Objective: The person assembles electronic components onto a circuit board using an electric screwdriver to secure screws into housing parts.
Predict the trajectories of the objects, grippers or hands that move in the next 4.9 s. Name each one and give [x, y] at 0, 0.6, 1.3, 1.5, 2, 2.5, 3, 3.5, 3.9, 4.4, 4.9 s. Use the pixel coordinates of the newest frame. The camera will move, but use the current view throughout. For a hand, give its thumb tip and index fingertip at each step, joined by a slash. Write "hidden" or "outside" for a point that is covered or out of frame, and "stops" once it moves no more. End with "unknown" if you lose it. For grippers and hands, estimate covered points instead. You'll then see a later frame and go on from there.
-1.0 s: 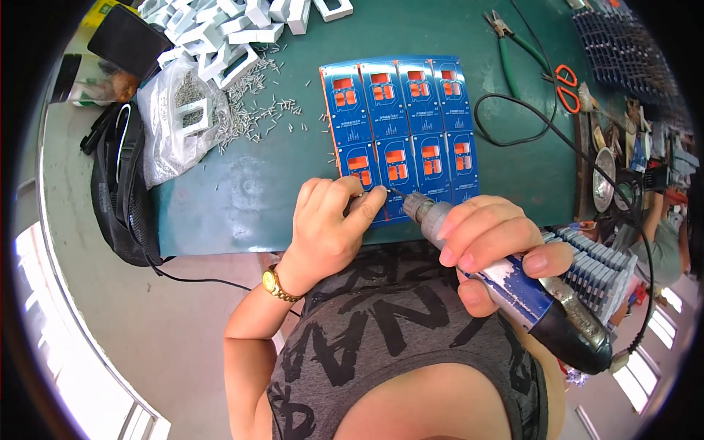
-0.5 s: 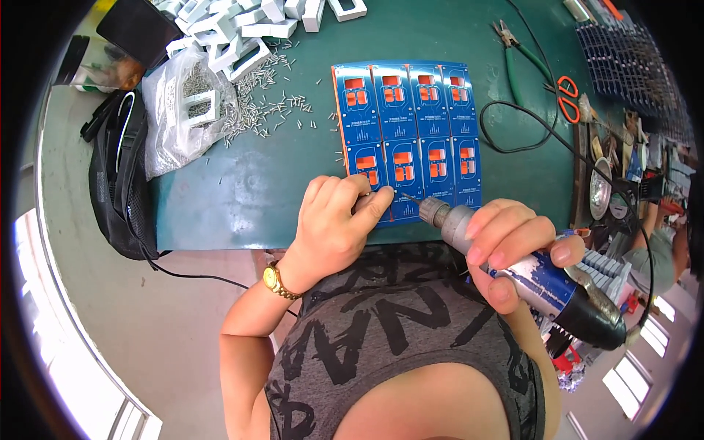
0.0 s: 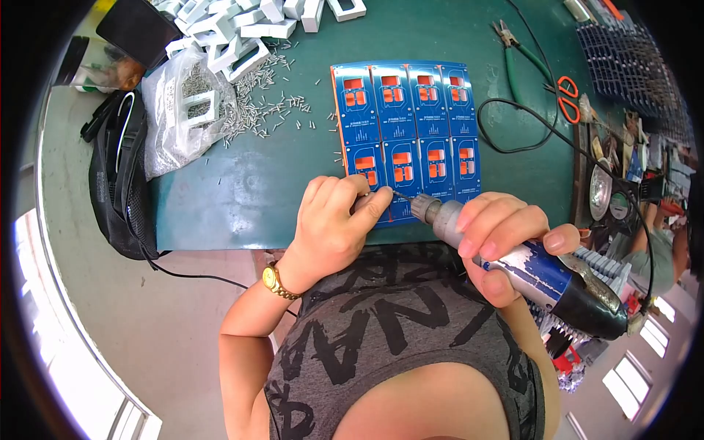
blue and black electric screwdriver: [528, 269] [512, 268] [492, 284] [545, 197] [572, 224] [568, 231] [563, 239] [548, 261] [522, 285] [527, 277] [568, 275]
left hand: [366, 207]/[386, 192] [369, 199]/[368, 190] [375, 205]/[368, 197] [368, 191]/[358, 182] [405, 190]/[407, 184] [402, 189]/[403, 183] [396, 193]/[402, 183] [288, 122]/[283, 110] [308, 122]/[303, 119] [291, 115]/[292, 108] [416, 189]/[425, 182]
right hand: [477, 284]/[558, 245] [413, 256]/[497, 195] [412, 269]/[484, 219] [459, 207]/[531, 100] [549, 228]/[597, 170] [532, 231]/[588, 175] [515, 236]/[576, 190] [465, 238]/[559, 201] [449, 253]/[524, 216] [435, 255]/[521, 217] [516, 263]/[595, 236]

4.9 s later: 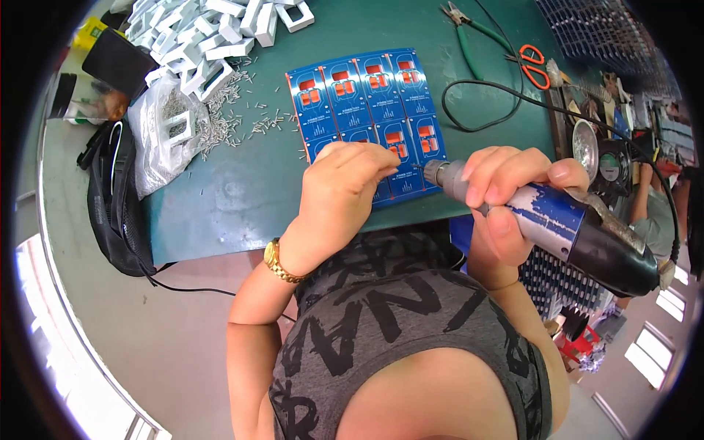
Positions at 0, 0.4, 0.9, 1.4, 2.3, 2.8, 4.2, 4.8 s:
blue and black electric screwdriver: [543, 220] [536, 220] [533, 214] [528, 214] [501, 216] [514, 175] [558, 196] [536, 223]
left hand: [384, 172]/[390, 162] [380, 173]/[381, 165] [374, 170]/[376, 163] [373, 173]/[377, 168] [275, 122]/[267, 119] [275, 113]/[269, 111] [395, 175]/[399, 162] [391, 177]/[397, 159]
right hand: [484, 218]/[563, 172] [470, 214]/[542, 171] [468, 209]/[535, 165] [462, 213]/[531, 169] [415, 199]/[468, 158] [417, 186]/[470, 115] [511, 193]/[569, 152] [460, 214]/[539, 173]

